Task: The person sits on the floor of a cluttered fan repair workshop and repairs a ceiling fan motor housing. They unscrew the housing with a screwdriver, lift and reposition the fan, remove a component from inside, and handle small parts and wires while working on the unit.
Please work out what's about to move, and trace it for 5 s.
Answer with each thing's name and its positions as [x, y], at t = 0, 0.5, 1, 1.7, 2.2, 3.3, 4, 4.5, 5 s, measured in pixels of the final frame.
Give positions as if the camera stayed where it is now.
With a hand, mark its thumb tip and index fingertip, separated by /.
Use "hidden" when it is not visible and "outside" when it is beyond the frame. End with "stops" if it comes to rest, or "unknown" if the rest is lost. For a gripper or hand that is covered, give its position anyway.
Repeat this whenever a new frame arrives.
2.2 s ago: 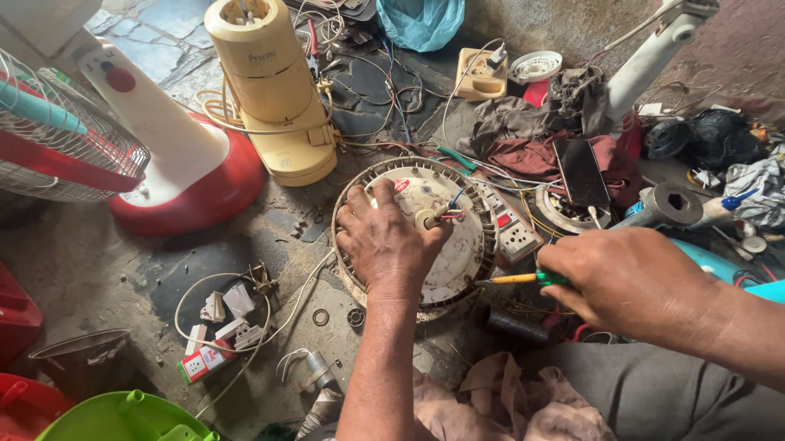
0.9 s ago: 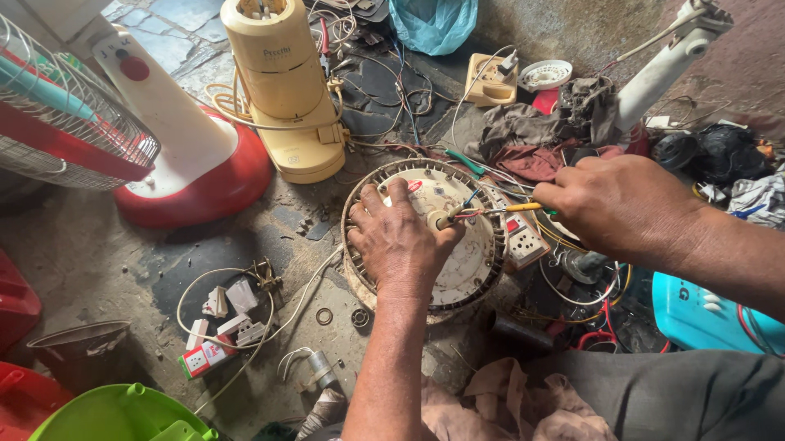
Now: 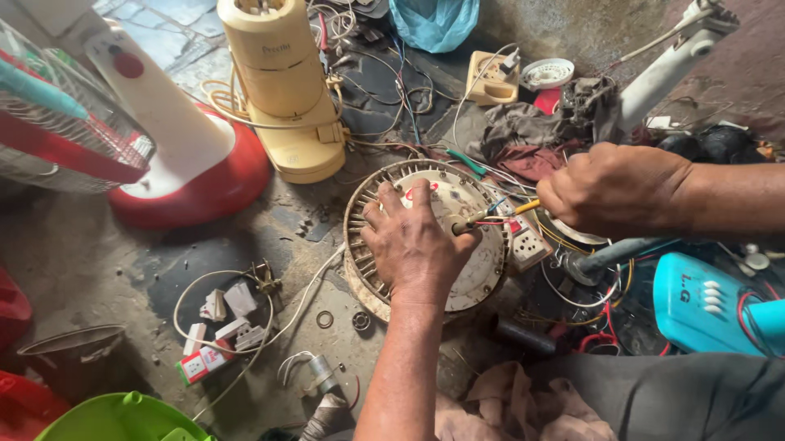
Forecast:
green and yellow screwdriver: [532, 205] [538, 212] [515, 241] [511, 247] [505, 271] [566, 253] [552, 246] [552, 250] [558, 252]
left hand: [472, 242]/[422, 179] [464, 235]/[405, 182] [459, 218]/[439, 211] [458, 217]/[433, 217] [460, 231]/[392, 172] [466, 221]/[402, 180] [479, 240]/[423, 179] [479, 239]/[422, 177] [488, 246]/[435, 178]
right hand: [570, 194]/[583, 189] [544, 211]/[574, 219] [492, 261]/[497, 255] [490, 261]/[490, 263] [479, 293]/[482, 279] [585, 277]/[576, 241] [611, 258]/[582, 247] [615, 262]/[587, 252] [570, 263]/[569, 237]

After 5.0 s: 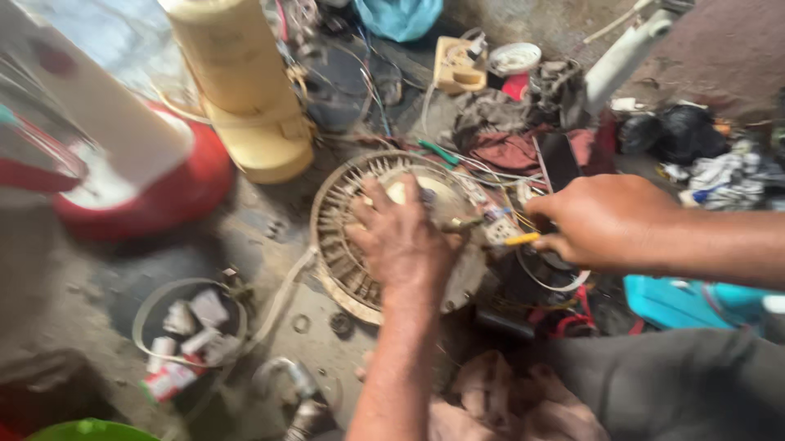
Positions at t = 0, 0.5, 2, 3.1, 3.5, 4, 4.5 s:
green and yellow screwdriver: [530, 238] [554, 226] [566, 275] [540, 264] [516, 257] [560, 337] hidden
pinkish-brown cleaning rag: [509, 399] [509, 399] [509, 399] [509, 399] [509, 399] [509, 399] [549, 335]
left hand: [461, 235]/[403, 169] [446, 212]/[390, 182] [315, 180]/[286, 185] [446, 231]/[390, 167] [458, 241]/[401, 177] [439, 210]/[385, 179] [364, 206]/[365, 190]
right hand: [541, 247]/[540, 221] [572, 245]/[571, 219] [566, 296]/[580, 271] [584, 282]/[549, 254] [562, 260]/[547, 253] [553, 364]/[556, 326] [544, 267]/[544, 252]

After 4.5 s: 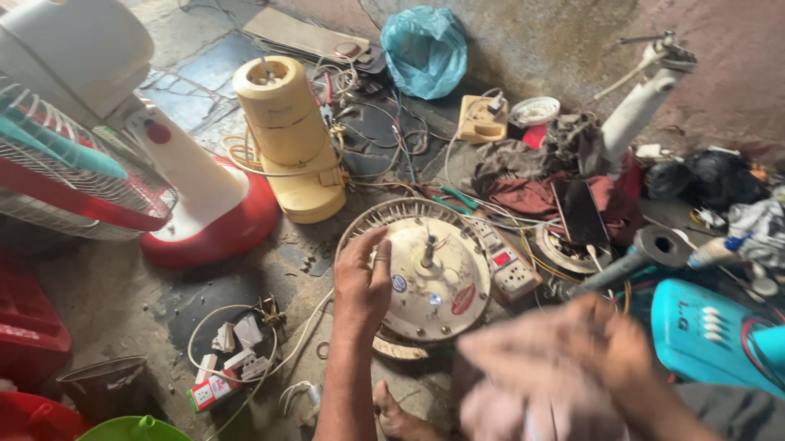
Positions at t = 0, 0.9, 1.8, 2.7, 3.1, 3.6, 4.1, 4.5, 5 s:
cream ceiling fan motor housing: [427, 277] [422, 270] [431, 273] [444, 276] [447, 276] [431, 276] [490, 336] [379, 299] [360, 346]
pinkish-brown cleaning rag: [540, 374] [456, 351] [407, 250] [421, 213] [466, 213] [513, 254] [435, 226] [396, 350] [345, 342]
left hand: [387, 248]/[389, 234] [357, 267]/[353, 263] [377, 279]/[382, 266] [378, 264]/[375, 257] [380, 261]/[377, 254] [458, 250]/[408, 210] [457, 316]/[406, 257] [410, 312]/[404, 270] [365, 313]/[382, 270]
right hand: [563, 312]/[564, 297] [468, 340]/[459, 311] [354, 264]/[329, 254] [419, 222]/[393, 203] [491, 231]/[461, 202] [510, 268]/[503, 247] [446, 265]/[415, 235] [394, 379]/[367, 336] [410, 368]/[373, 348]

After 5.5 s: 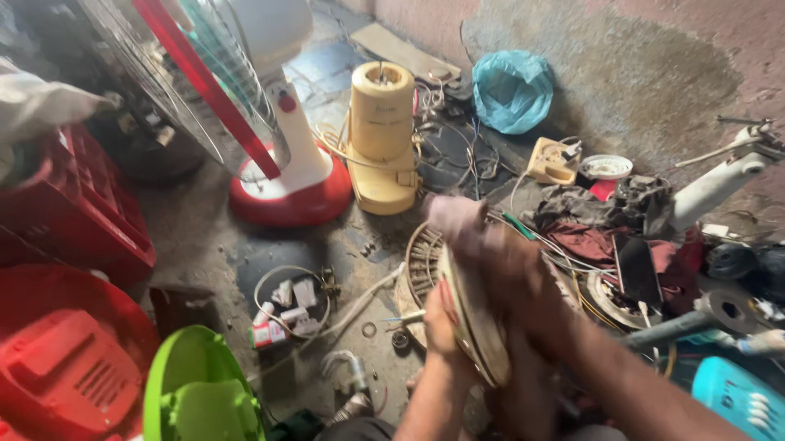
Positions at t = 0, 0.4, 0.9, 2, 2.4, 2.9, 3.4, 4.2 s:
cream ceiling fan motor housing: [472, 316] [448, 304] [442, 280] [534, 335] [525, 328] [516, 323] [545, 324] [663, 362]
pinkish-brown cleaning rag: [485, 251] [529, 368] [454, 334] [497, 411] stops
left hand: [437, 273]/[475, 259] [422, 265]/[456, 248] [434, 273]/[463, 255] [523, 308]/[517, 282] [508, 309]/[512, 290] [512, 298]/[490, 284] [481, 288]/[492, 272] [620, 349]/[631, 298]
right hand: [460, 284]/[443, 263] [467, 380]/[468, 350] [440, 381]/[440, 343] [575, 352]/[537, 334] [564, 348]/[519, 328] [578, 328]/[525, 311] [580, 312]/[574, 277] outside

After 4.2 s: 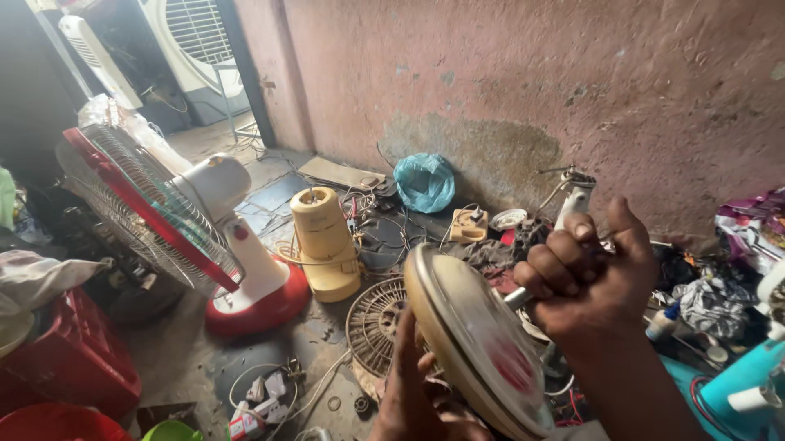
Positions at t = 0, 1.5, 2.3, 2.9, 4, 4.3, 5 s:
cream ceiling fan motor housing: [478, 343] [413, 333] [411, 325] stops
pinkish-brown cleaning rag: outside outside outside outside outside outside [392, 433]
cylindrical capacitor with wires and connector: outside outside outside outside outside outside [244, 348]
left hand: [460, 345]/[462, 310] [375, 335]/[380, 322] [385, 345]/[370, 334] [380, 340]/[373, 331] [303, 416]/[292, 414] outside [248, 370]/[245, 371]
right hand: [626, 198]/[589, 240] [421, 275]/[424, 298] [425, 304]/[429, 292] [430, 304]/[432, 287] outside outside outside

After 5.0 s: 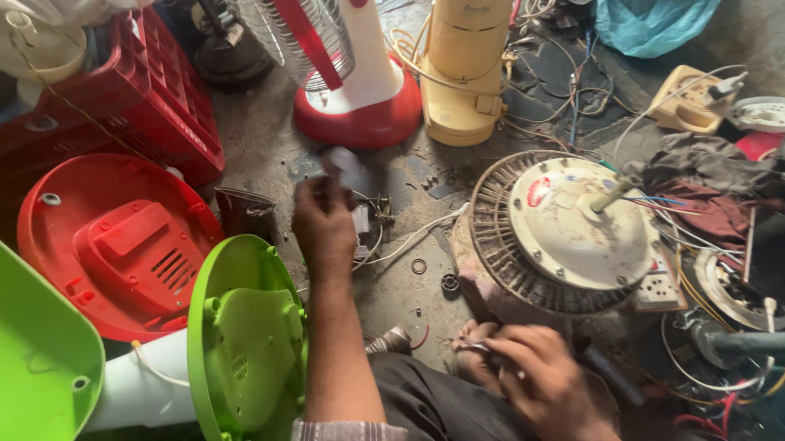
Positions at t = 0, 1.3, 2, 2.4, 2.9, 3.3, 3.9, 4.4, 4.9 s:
pinkish-brown cleaning rag: [503, 349] [534, 372] [534, 372] [529, 331] [345, 278] stops
cylindrical capacitor with wires and connector: [342, 165] [613, 208] [651, 363] outside [769, 413] [716, 291] [661, 234] [653, 198] [647, 197]
left hand: [337, 185]/[334, 184] [570, 254]/[571, 227] [594, 379]/[593, 324] [474, 319]/[482, 286] [525, 345]/[541, 320] [577, 178]/[586, 150] [567, 187]/[591, 167] [562, 210]/[592, 174] [577, 208]/[594, 183]
right hand: [505, 373]/[498, 345] [582, 251]/[583, 232] [622, 366]/[639, 340] outside [705, 396]/[744, 386] [645, 283]/[683, 273] [602, 237]/[644, 230] [583, 214]/[627, 200] [593, 213]/[636, 197]

